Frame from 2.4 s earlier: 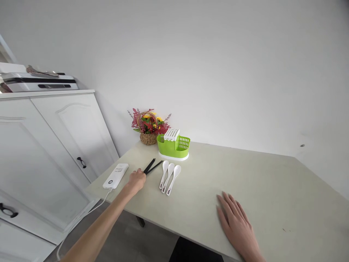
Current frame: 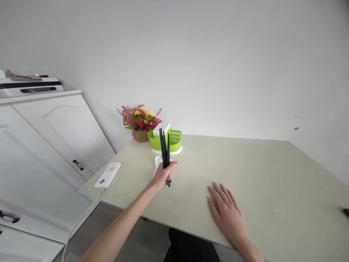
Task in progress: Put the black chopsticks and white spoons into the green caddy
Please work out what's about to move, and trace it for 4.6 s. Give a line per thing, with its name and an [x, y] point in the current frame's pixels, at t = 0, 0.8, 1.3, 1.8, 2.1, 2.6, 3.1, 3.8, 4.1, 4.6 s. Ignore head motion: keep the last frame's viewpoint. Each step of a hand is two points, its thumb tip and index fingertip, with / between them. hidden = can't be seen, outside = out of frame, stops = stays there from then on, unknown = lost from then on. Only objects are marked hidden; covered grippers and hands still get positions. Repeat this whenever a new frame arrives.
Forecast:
pair of black chopsticks: [164, 157] [199, 167] [203, 166] [202, 185] [201, 187] [197, 186] stops
right hand: [210, 201]/[209, 187] [193, 168]/[192, 164] [200, 156]/[200, 168] [202, 172]/[203, 174] [202, 173]/[204, 168] [209, 180]/[211, 173] [227, 194]/[227, 186] stops

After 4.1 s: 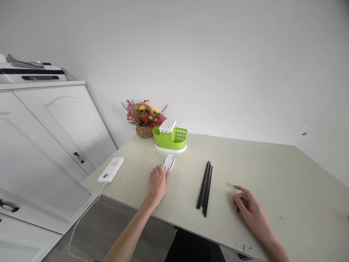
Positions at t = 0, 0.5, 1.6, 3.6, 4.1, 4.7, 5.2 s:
white spoon: [167, 164] [167, 166] [168, 165] [234, 180] [235, 180] [224, 184] [224, 184]
white spoon: [168, 165] [169, 166] [169, 165] [236, 180] [237, 179] [233, 184] [234, 189]
white spoon: [170, 166] [170, 167] [171, 165] [236, 180] [237, 179] [234, 187] [234, 192]
left hand: [167, 172]/[163, 169] [167, 172]/[165, 171] [167, 172]/[166, 172] [231, 198]/[231, 189] [232, 206]/[234, 194] [237, 191]/[228, 175] [176, 130]/[173, 124]
right hand: [234, 196]/[233, 189] [235, 196]/[233, 189] [236, 196]/[233, 190] [236, 180]/[238, 171] [237, 174]/[234, 171] [237, 174]/[235, 170] [238, 173]/[239, 168]

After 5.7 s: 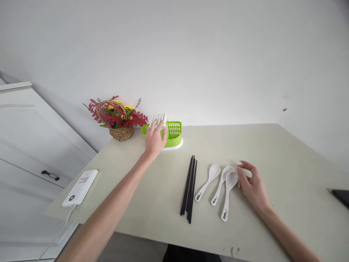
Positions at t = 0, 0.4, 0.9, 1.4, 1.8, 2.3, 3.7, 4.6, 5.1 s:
green utensil caddy: [164, 135] [195, 136] [201, 140] [201, 140] [200, 141] [209, 144] [211, 142] stops
pair of black chopsticks: [187, 186] [187, 186] [187, 186] [187, 186] [187, 186] [187, 186] [187, 186] [177, 188] [168, 174]
left hand: [166, 128]/[165, 121] [208, 130]/[205, 122] [176, 145]/[178, 146] [159, 178]/[162, 185] [159, 181]/[163, 187] [159, 182]/[163, 188] [184, 187]/[180, 187] [179, 186]/[173, 186] [173, 181]/[174, 184]
right hand: [238, 169]/[240, 163] [243, 168]/[243, 167] [243, 174]/[244, 170] [229, 152]/[227, 145] [216, 150]/[212, 139] [229, 157]/[225, 150] [255, 189]/[254, 182] stops

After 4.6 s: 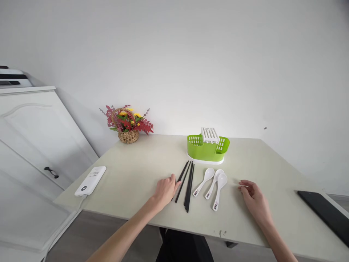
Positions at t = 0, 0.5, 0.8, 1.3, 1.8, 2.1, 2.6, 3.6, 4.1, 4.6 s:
pair of black chopsticks: [181, 178] [175, 169] [173, 167] [173, 167] [179, 163] [198, 114] [196, 133] stops
pair of black chopsticks: [185, 183] [185, 183] [185, 183] [185, 183] [185, 183] [185, 183] [185, 183] [185, 183] [175, 170] [183, 162]
left hand: [180, 182]/[174, 183] [174, 178]/[175, 181] [172, 171]/[173, 174] [175, 172]/[176, 174] [180, 174]/[180, 172] [171, 156]/[174, 161] [175, 162]/[175, 168] [189, 184]/[180, 182] [163, 181]/[169, 181] [179, 168]/[180, 170]
right hand: [242, 188]/[241, 183] [240, 188]/[241, 184] [238, 184]/[238, 180] [170, 155]/[176, 160] [179, 146]/[186, 154] [203, 100]/[206, 109] [197, 120]/[201, 124] [205, 161]/[208, 167] [198, 179]/[201, 186] [187, 157]/[188, 153]

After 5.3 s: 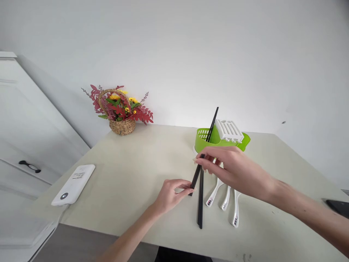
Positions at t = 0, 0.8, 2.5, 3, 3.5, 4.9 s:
pair of black chopsticks: [196, 175] [207, 127] [208, 124] stops
pair of black chopsticks: [201, 197] [201, 197] hidden hidden hidden [197, 178]
left hand: [195, 190]/[195, 189] [176, 160]/[176, 170] [178, 175]/[176, 186] [173, 172]/[172, 183] [172, 169]/[171, 171] [204, 167]/[207, 168]
right hand: [197, 159]/[205, 171] [208, 110]/[213, 117] unknown

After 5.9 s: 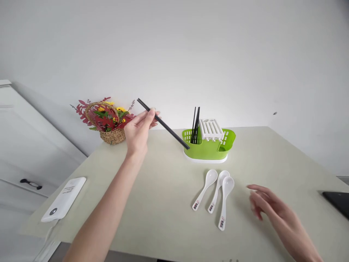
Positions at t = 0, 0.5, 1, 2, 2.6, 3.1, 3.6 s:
pair of black chopsticks: [163, 124] [187, 123] stops
white spoon: [206, 188] [206, 188] [206, 188] [204, 186] [171, 134] [180, 129] [183, 135]
left hand: [157, 110]/[156, 110] [190, 112]/[186, 115] [190, 118]/[187, 117] [210, 182]/[205, 180] [169, 127]/[171, 127] [182, 125]/[179, 126] [173, 131]/[170, 127]
right hand: [253, 195]/[247, 189] [264, 206]/[262, 199] [262, 204]/[261, 199] [251, 204]/[247, 201] [251, 206]/[247, 202] [248, 204]/[246, 202] [249, 205]/[249, 203]

